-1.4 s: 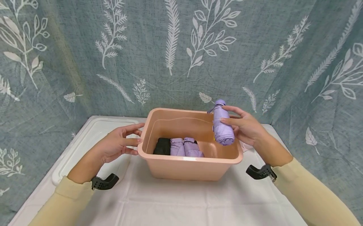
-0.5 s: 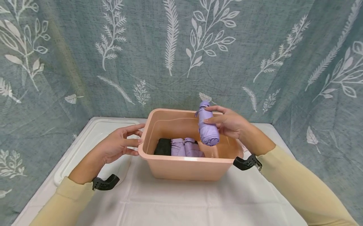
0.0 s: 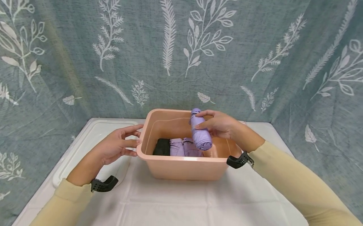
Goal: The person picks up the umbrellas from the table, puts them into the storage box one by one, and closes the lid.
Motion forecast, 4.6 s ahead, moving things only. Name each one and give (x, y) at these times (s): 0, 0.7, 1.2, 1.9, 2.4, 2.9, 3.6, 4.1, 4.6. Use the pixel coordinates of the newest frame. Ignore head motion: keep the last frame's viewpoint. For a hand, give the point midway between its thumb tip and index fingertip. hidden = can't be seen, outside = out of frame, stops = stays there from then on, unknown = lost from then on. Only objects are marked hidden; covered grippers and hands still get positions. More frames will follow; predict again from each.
lavender folded umbrella: (200, 130) (198, 135) (197, 139) (196, 142) (196, 144) (197, 145) (204, 147) stops
right hand: (188, 122) (184, 127) (183, 134) (182, 137) (183, 141) (184, 145) (192, 135) (198, 124) (204, 122)

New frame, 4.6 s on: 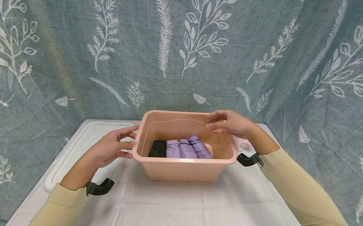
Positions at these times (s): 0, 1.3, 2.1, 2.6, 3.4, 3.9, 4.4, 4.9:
right hand: (200, 123) (235, 120) (233, 126) (230, 129) (228, 131) stops

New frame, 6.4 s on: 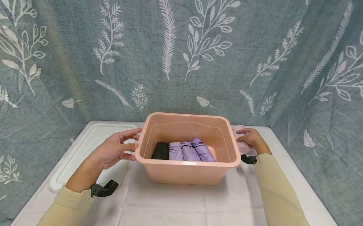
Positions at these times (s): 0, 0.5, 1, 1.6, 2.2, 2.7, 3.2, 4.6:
pink folded umbrella: (242, 139) (242, 140) (243, 140) (244, 139) (245, 138) (247, 137) (249, 136) (239, 129)
right hand: (228, 136) (229, 136) (228, 136) (230, 136) (232, 134) (233, 133) (235, 131) (227, 125)

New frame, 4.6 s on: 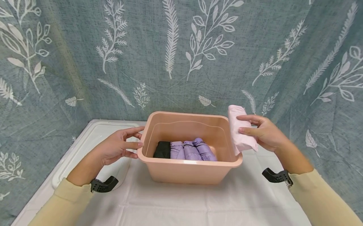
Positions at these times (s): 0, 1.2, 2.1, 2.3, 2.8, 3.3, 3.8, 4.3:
pink folded umbrella: (242, 129) (216, 132) (209, 138) (208, 139) (211, 144) (212, 147) (213, 148) (214, 149)
right hand: (229, 124) (202, 125) (194, 131) (194, 132) (195, 138) (196, 142) (200, 142) (203, 138)

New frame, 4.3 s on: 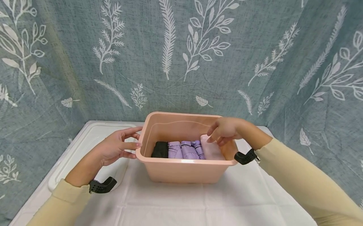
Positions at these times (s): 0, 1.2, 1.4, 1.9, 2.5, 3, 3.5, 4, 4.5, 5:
left hand: (138, 135) (137, 136) (137, 136) (137, 136) (125, 138) (106, 142) (101, 144) (100, 147) stops
right hand: (200, 138) (213, 134) (218, 136) (222, 155) (221, 162) stops

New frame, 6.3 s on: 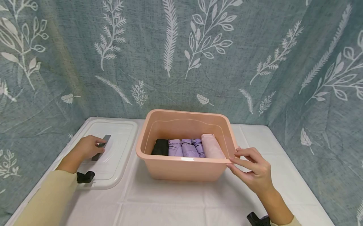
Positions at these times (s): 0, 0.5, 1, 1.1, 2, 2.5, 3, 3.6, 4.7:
white box lid with gray handle: (99, 149) (97, 150) (96, 148) (96, 146) (104, 129) (115, 118) (135, 111) (161, 116) (183, 122)
left hand: (100, 145) (100, 145) (98, 141) (98, 140) (104, 124) (115, 113) (132, 108) (155, 114) (177, 122)

